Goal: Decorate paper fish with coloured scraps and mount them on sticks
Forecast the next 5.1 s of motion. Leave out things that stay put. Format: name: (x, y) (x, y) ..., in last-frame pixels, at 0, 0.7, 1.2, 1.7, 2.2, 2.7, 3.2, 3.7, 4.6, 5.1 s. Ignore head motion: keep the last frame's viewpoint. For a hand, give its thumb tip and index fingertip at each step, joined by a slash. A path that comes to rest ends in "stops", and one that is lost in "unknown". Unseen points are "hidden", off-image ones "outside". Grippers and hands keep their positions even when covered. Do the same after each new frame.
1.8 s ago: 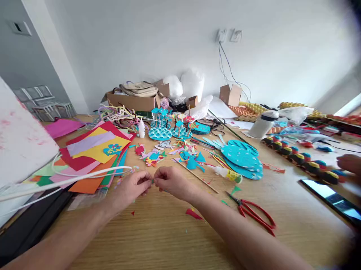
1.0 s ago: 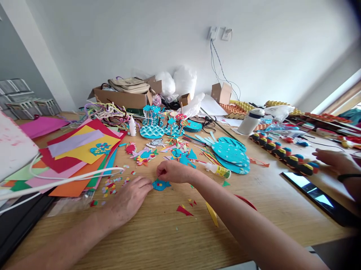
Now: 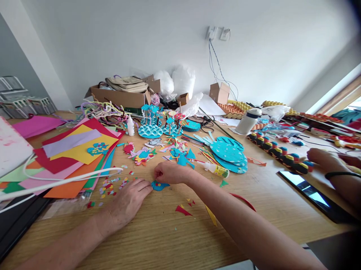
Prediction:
left hand: (143, 190)/(154, 190) (142, 190)/(154, 191) (142, 190)/(154, 191) (141, 191)/(153, 191) (141, 190)/(153, 191) (137, 184)/(149, 183) (101, 191)/(105, 196) (86, 203)/(96, 204) (111, 201)/(109, 203) (132, 192)/(135, 192)
right hand: (158, 181)/(158, 182) (158, 181)/(158, 180) (157, 179)/(155, 182) (157, 179)/(156, 181) (159, 180)/(156, 182) (164, 168)/(159, 172) (168, 175)/(165, 178) (167, 178)/(164, 181) (163, 182)/(161, 185) (151, 194)/(146, 197)

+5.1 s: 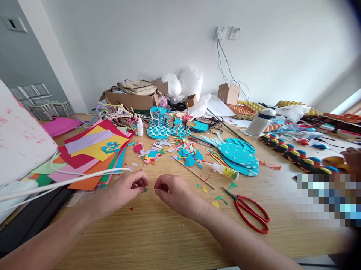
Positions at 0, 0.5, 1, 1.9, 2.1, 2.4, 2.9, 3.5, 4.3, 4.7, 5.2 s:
tiny red paper dot: hidden hidden hidden (135, 180) (136, 180) (140, 181) (146, 182) (162, 179) hidden hidden hidden
left hand: (142, 188)/(145, 188) (122, 188)/(125, 190) (116, 193)/(122, 194) (137, 180)/(137, 186) (139, 179)/(136, 187) (139, 181)/(138, 187) (144, 184)/(143, 188) (152, 184)/(154, 187) (152, 186)/(162, 189) stops
right hand: (160, 191)/(155, 193) (142, 185)/(137, 187) (128, 188)/(129, 188) (136, 181)/(138, 182) (138, 181)/(139, 182) (144, 182)/(141, 184) (149, 187)/(148, 187) (165, 180)/(162, 183) (168, 185)/(164, 187) (167, 184)/(164, 186) (167, 184)/(165, 184)

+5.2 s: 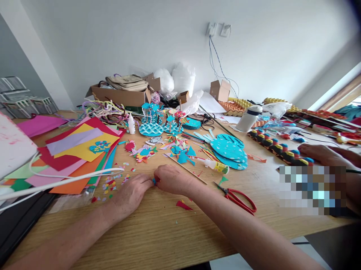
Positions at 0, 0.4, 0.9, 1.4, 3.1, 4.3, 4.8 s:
left hand: (142, 185)/(154, 187) (144, 185)/(155, 188) (142, 185)/(154, 188) (141, 186)/(153, 188) (93, 189)/(101, 191) (103, 177)/(116, 171) (112, 182)/(115, 185)
right hand: (159, 182)/(158, 183) (161, 180)/(158, 180) (158, 182)/(155, 184) (158, 181)/(156, 184) (166, 179)/(161, 182) (178, 168)/(175, 172) (177, 169)/(174, 173)

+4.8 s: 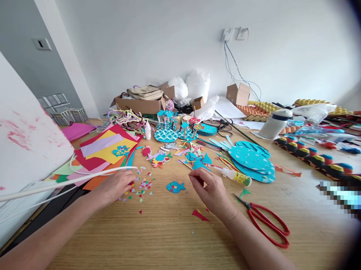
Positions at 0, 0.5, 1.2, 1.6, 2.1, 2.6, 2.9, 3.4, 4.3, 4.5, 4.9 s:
tiny pale paper dot: hidden hidden (139, 186) (162, 194) (167, 191) (182, 186) (176, 190) hidden hidden hidden hidden
left hand: (131, 184)/(133, 188) (132, 182)/(131, 188) (138, 187)/(136, 191) (162, 194)/(160, 195) (168, 192)/(166, 192) (161, 187)/(167, 190) (160, 190)/(169, 194) (158, 189)/(169, 193) (167, 194)/(176, 192) (167, 194)/(175, 192) (164, 192)/(174, 192)
right hand: (193, 176)/(190, 180) (193, 177)/(189, 180) (189, 178)/(187, 183) (171, 191)/(166, 192) (170, 192)/(168, 195) (184, 187)/(182, 190) (180, 191)/(177, 194) stops

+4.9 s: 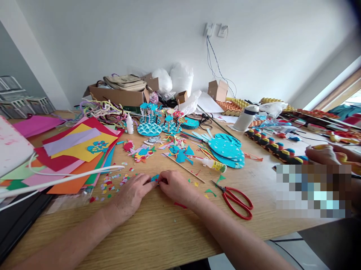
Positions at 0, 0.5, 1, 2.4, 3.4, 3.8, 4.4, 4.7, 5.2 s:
left hand: (147, 186)/(158, 185) (140, 185)/(154, 182) (140, 184)/(154, 182) (125, 171)/(128, 173) (129, 165)/(130, 169) (128, 163)/(127, 168) (134, 173)/(136, 176) (134, 173)/(135, 176) (139, 169)/(138, 172)
right hand: (162, 182)/(159, 185) (161, 182)/(157, 184) (160, 181)/(157, 183) (168, 170)/(165, 174) (167, 174)/(163, 177) stops

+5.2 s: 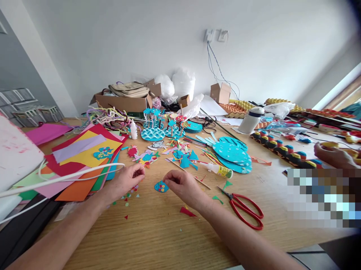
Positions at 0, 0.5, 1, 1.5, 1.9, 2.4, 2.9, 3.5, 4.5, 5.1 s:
tiny yellow paper dot: (144, 174) (149, 176) (151, 178) (163, 187) (163, 187) (163, 187) hidden hidden hidden hidden
left hand: (143, 176)/(142, 178) (149, 177)/(148, 177) (148, 180)/(148, 179) (144, 183)/(152, 188) (145, 187)/(153, 192) (148, 185)/(155, 188) (146, 179)/(148, 177) (147, 178)/(149, 172) (128, 169)/(132, 171) (125, 166)/(131, 169)
right hand: (167, 183)/(163, 186) (153, 178)/(151, 180) (155, 178)/(152, 181) (168, 181)/(165, 183) (166, 183)/(164, 185) (167, 182)/(165, 183) (145, 195)/(143, 199) (151, 181)/(148, 182) (135, 179)/(132, 181) (132, 179)/(132, 180)

